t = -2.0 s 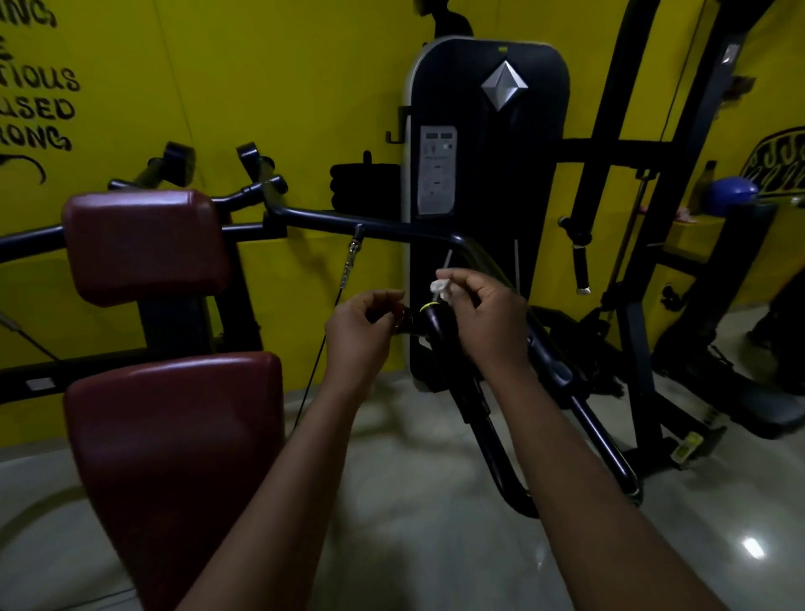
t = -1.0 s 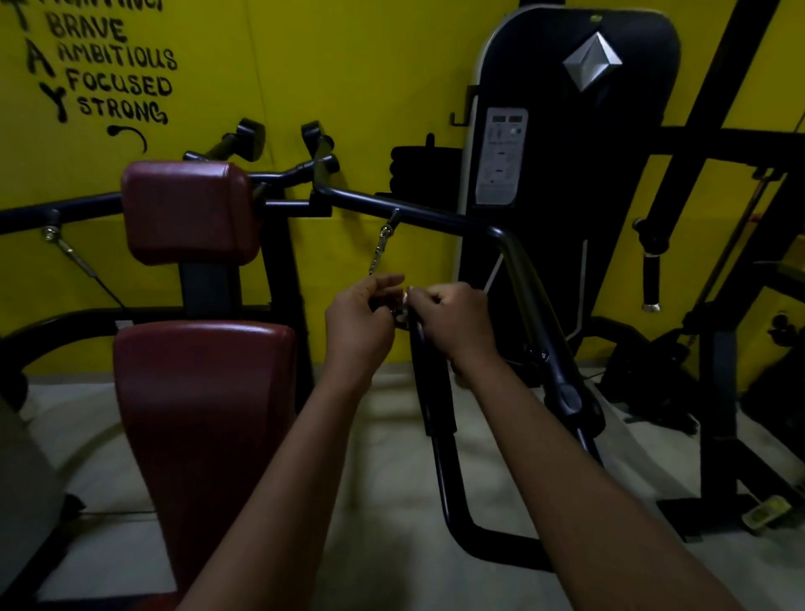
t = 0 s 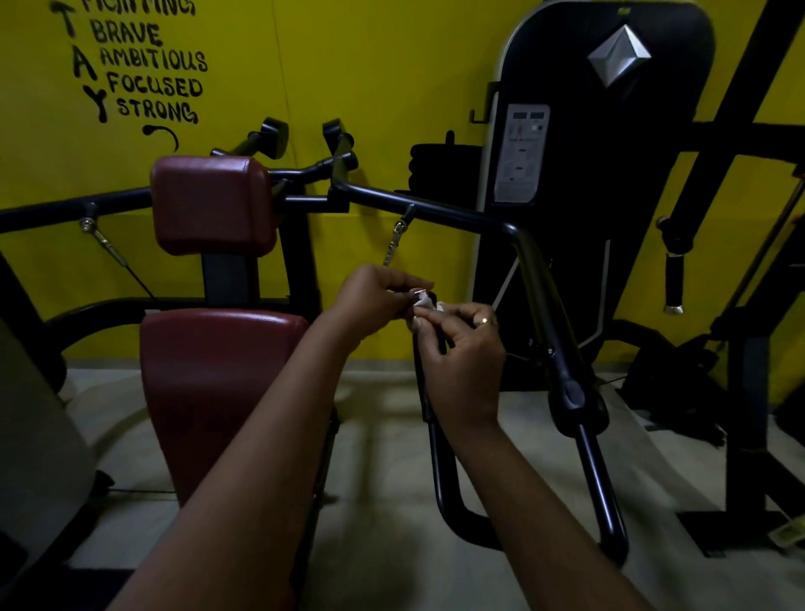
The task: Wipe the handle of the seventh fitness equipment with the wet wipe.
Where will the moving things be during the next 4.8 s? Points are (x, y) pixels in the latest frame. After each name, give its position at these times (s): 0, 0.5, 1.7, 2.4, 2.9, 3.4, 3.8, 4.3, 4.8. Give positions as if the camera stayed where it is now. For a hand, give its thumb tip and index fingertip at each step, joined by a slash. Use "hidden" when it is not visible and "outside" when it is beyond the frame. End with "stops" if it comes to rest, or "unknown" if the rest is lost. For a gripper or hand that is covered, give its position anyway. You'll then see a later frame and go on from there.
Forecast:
white wet wipe: (425, 301) (435, 304) (436, 309) (427, 341) (425, 333) (425, 380) (417, 400) (418, 419) (432, 377)
left hand: (418, 297)/(424, 287) (420, 296)/(423, 288) (423, 292)/(425, 286) (421, 294)/(424, 287) (421, 295)/(424, 286) (429, 296)/(425, 285) (436, 322)/(427, 283) stops
right hand: (426, 320)/(428, 309) (443, 312)/(443, 308) (434, 326)/(435, 324) (446, 349)/(431, 336) (434, 350)/(421, 343) (448, 393)/(434, 385) (433, 409)/(418, 385) (435, 424)/(413, 409) (442, 398)/(438, 388)

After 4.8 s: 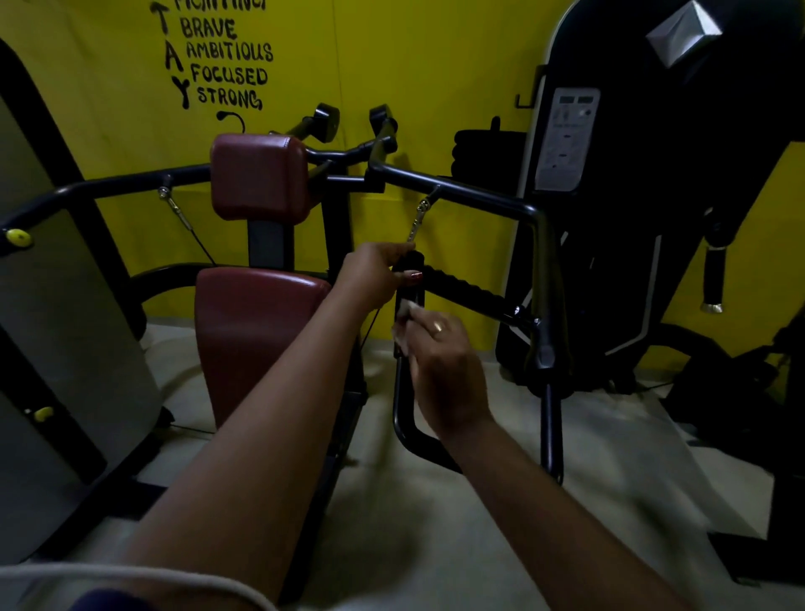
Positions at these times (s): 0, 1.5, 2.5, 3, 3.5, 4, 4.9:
white wet wipe: (404, 320) (390, 375) (402, 386) (420, 363) (396, 405) (414, 396) (420, 440)
left hand: (417, 274)/(410, 243) (416, 314)/(406, 252) (418, 318)/(406, 259) (412, 315)/(409, 256) (410, 318)/(425, 268) (410, 357)/(424, 317) (403, 363)/(431, 355)
right hand: (411, 339)/(408, 329) (409, 377)/(390, 369) (396, 404)/(415, 385) (422, 368)/(405, 358) (398, 435)/(395, 408) (418, 389)/(418, 402) (426, 459)/(426, 441)

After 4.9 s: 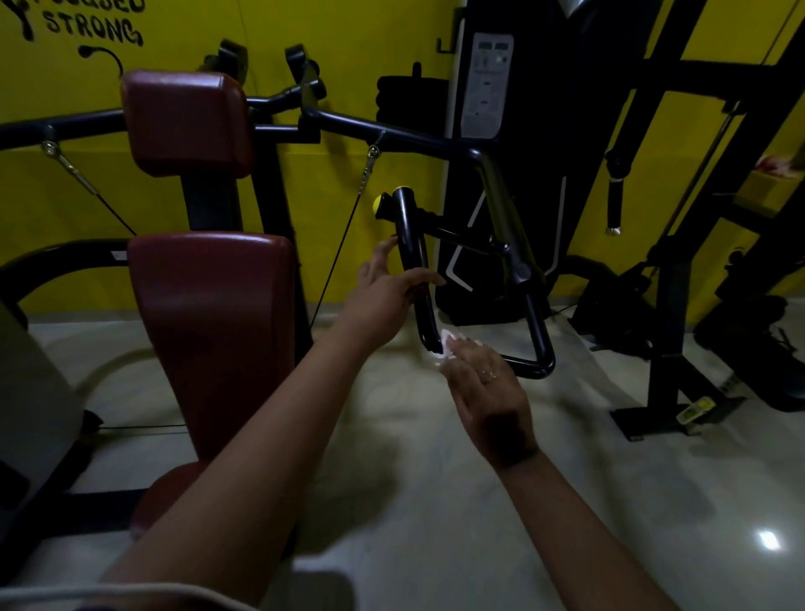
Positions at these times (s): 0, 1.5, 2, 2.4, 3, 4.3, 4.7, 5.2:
white wet wipe: (447, 348) (457, 341) (468, 344) (479, 344) (520, 364) (535, 385) (549, 369) hidden
left hand: (417, 288)/(439, 278) (442, 353)/(449, 328) (445, 353)/(449, 337) (445, 351)/(462, 340) (454, 351)/(462, 343) (462, 357)/(460, 346) (478, 357)/(455, 344) (499, 358)/(484, 351)
right hand: (454, 362)/(452, 347) (476, 361)/(462, 319) (484, 368)/(471, 351) (479, 366)/(479, 345) (520, 372)/(519, 342) (514, 385)/(532, 370) (562, 367)/(566, 361) (535, 377)/(519, 348)

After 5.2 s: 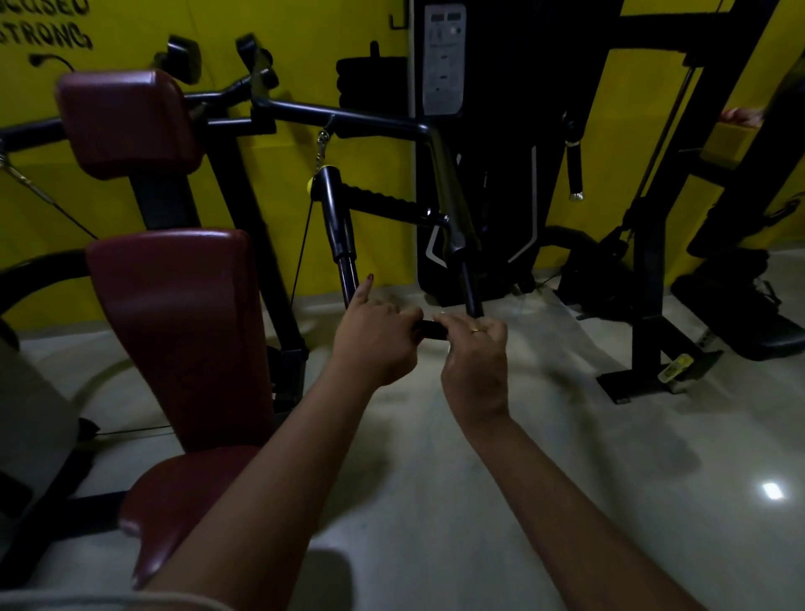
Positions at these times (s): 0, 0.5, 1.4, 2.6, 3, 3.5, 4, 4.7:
white wet wipe: hidden hidden (454, 313) (458, 281) (452, 294) (461, 264) (459, 279) (473, 303)
left hand: (424, 323)/(415, 319) (440, 316)/(416, 328) (425, 301)/(417, 327) (440, 295)/(420, 326) (432, 300)/(414, 327) (429, 304)/(414, 327) (429, 305)/(407, 326) (424, 315)/(411, 331)
right hand: (465, 340)/(448, 313) (486, 323)/(457, 308) (437, 334)/(444, 319) (467, 291)/(454, 285) (462, 294)/(460, 292) (482, 279)/(467, 261) (459, 288)/(447, 279) (489, 323)/(479, 304)

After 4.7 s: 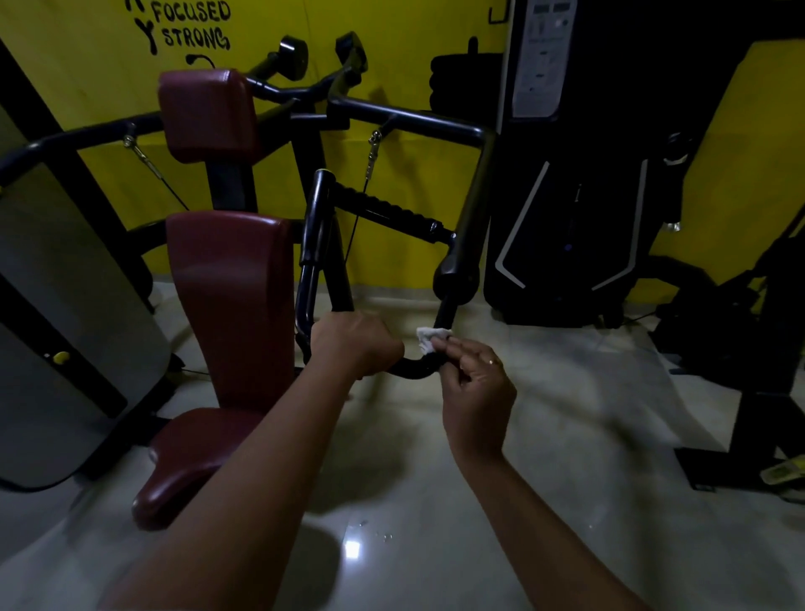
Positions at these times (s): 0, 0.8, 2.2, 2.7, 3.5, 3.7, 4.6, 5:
white wet wipe: (433, 338) (431, 311) (482, 278) (471, 281) (451, 285) (446, 286) (434, 232) (440, 238)
left hand: (385, 338)/(372, 352) (429, 351)/(435, 333) (433, 318)/(440, 276) (438, 305)/(438, 274) (406, 280)/(436, 286) (413, 275)/(440, 284) (405, 229)/(403, 200) (406, 236)/(410, 207)
right hand: (448, 364)/(437, 341) (450, 317)/(433, 301) (488, 292)/(487, 279) (456, 306)/(458, 298) (429, 309)/(416, 304) (464, 290)/(446, 278) (442, 217)/(434, 213) (436, 234)/(449, 230)

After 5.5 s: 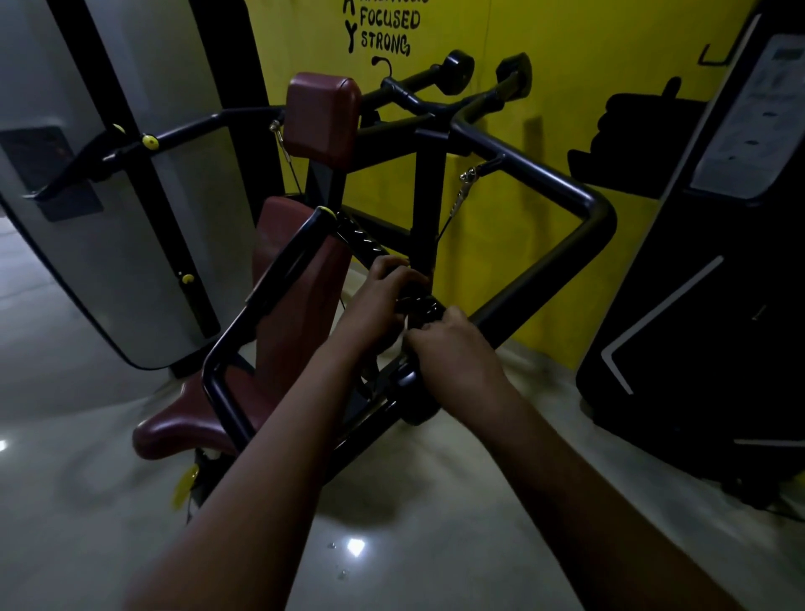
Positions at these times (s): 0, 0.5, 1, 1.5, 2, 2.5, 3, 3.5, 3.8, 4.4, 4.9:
white wet wipe: (430, 314) (425, 302) (424, 282) (419, 280) (399, 285) (415, 295) (419, 299) (427, 291) (419, 288) (403, 282) (388, 276)
left hand: (404, 304)/(421, 278) (391, 300)/(418, 269) (393, 294)/(387, 243) (394, 292)/(389, 243) (373, 277)/(389, 240) (361, 292)/(389, 241) (357, 292)/(389, 240) (363, 288)/(389, 239) (360, 290)/(390, 241) (355, 290)/(389, 241) (346, 285)/(387, 240)
right hand: (415, 351)/(410, 340) (440, 297)/(434, 286) (434, 283)/(424, 279) (427, 292)/(419, 298) (417, 289)/(407, 280) (417, 324)/(416, 324) (421, 323)/(420, 316) (431, 291)/(435, 294) (421, 284)/(417, 302) (420, 282)/(414, 299) (404, 307)/(388, 292)

